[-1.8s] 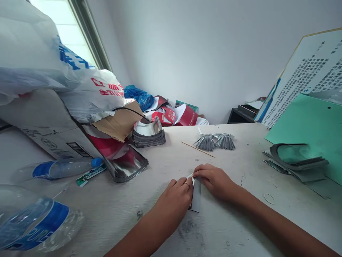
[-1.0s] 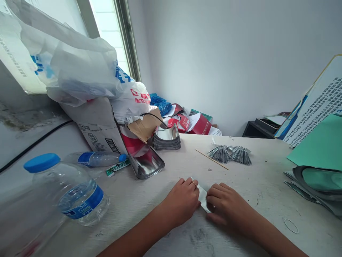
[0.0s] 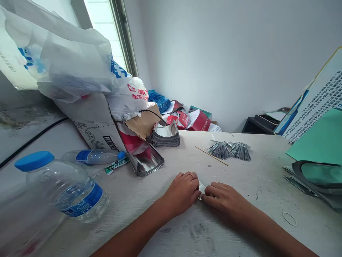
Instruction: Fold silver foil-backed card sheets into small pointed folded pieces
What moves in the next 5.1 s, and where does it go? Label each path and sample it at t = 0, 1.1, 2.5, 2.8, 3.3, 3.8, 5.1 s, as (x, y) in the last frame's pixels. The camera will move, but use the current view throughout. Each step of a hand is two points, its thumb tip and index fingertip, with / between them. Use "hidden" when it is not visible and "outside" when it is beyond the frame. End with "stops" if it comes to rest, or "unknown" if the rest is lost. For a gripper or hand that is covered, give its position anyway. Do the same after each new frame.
right hand: (211, 200)/(205, 204) (207, 191)/(214, 197) (206, 191)/(217, 195) (206, 190)/(216, 195) (206, 190)/(217, 195) (205, 191)/(214, 194) (207, 194)/(205, 200)

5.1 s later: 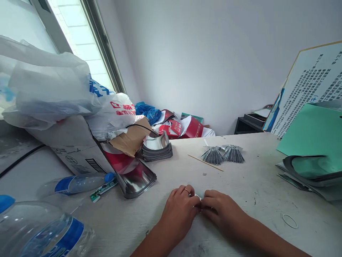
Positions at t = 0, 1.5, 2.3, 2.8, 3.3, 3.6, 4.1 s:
silver foil-backed card sheet: (199, 200) (205, 201) (202, 202) (202, 202) (205, 208) (208, 214) (207, 216)
left hand: (196, 205)/(198, 210) (194, 208)/(203, 206) (196, 209)/(203, 203) (192, 206)/(203, 209) (194, 211)/(204, 221) (198, 219)/(210, 225) (198, 219)/(209, 228)
right hand: (204, 208)/(203, 214) (216, 202)/(219, 205) (210, 206)/(223, 208) (219, 203)/(228, 206) (214, 194)/(208, 190) (212, 193)/(207, 196) (210, 194)/(204, 197)

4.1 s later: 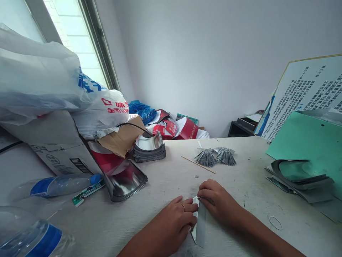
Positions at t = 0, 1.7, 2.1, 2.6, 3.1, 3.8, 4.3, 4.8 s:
right hand: (203, 199)/(196, 201) (207, 206)/(207, 201) (205, 203)/(204, 203) (205, 206)/(204, 200) (205, 205)/(205, 201) (203, 205)/(201, 198) (203, 205)/(201, 198) (200, 203)/(199, 196)

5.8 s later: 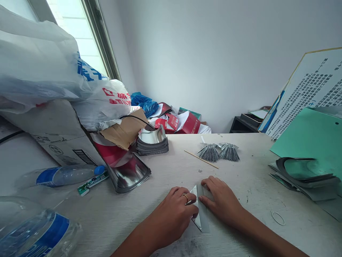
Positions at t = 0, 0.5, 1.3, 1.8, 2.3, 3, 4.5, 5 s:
silver foil-backed card sheet: (200, 209) (202, 212) (202, 212) (203, 214) (205, 216) (204, 219) stops
left hand: (189, 214)/(196, 220) (190, 215)/(197, 223) (190, 218)/(198, 223) (193, 219)/(200, 223) (192, 221)/(200, 227) (193, 221)/(197, 228) (192, 221)/(199, 227) (193, 223)/(200, 228)
right hand: (202, 196)/(202, 190) (201, 195)/(203, 191) (205, 192)/(201, 186) (203, 190)/(199, 185) (205, 192)/(198, 187) (202, 196)/(198, 192) (203, 194)/(195, 186) (203, 194)/(194, 181)

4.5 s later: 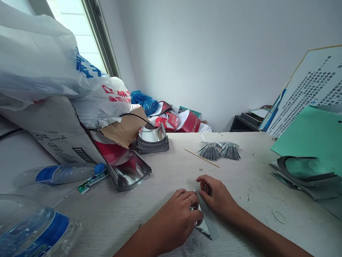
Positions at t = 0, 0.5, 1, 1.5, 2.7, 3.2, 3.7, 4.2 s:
left hand: (194, 220)/(200, 226) (194, 221)/(202, 227) (196, 221)/(203, 226) (195, 221)/(204, 226) (193, 229)/(209, 226) (194, 226)/(206, 225) (202, 236)/(206, 224) (198, 226)/(204, 225)
right hand: (204, 193)/(196, 184) (204, 192)/(195, 179) (202, 193)/(193, 183) (201, 193)/(192, 186) (201, 194)/(193, 188) (202, 195)/(197, 193) (205, 194)/(199, 197) (206, 195)/(200, 196)

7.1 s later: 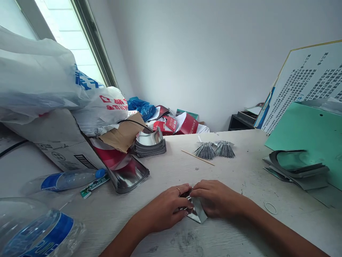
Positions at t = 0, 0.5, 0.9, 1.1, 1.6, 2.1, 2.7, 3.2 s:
silver foil-backed card sheet: (196, 208) (191, 201) stops
left hand: (187, 216)/(196, 214) (185, 208)/(189, 209) (186, 209)/(189, 208) (188, 209)/(190, 208) (189, 209)/(191, 207) (188, 208)/(190, 207) (186, 205)/(190, 206) (187, 200)/(189, 204)
right hand: (204, 211)/(190, 201) (202, 212)/(198, 216) (200, 211)/(196, 213) (199, 210)/(197, 212) (196, 210)/(197, 211) (193, 209)/(195, 208) (198, 210)/(195, 210) (199, 207)/(198, 211)

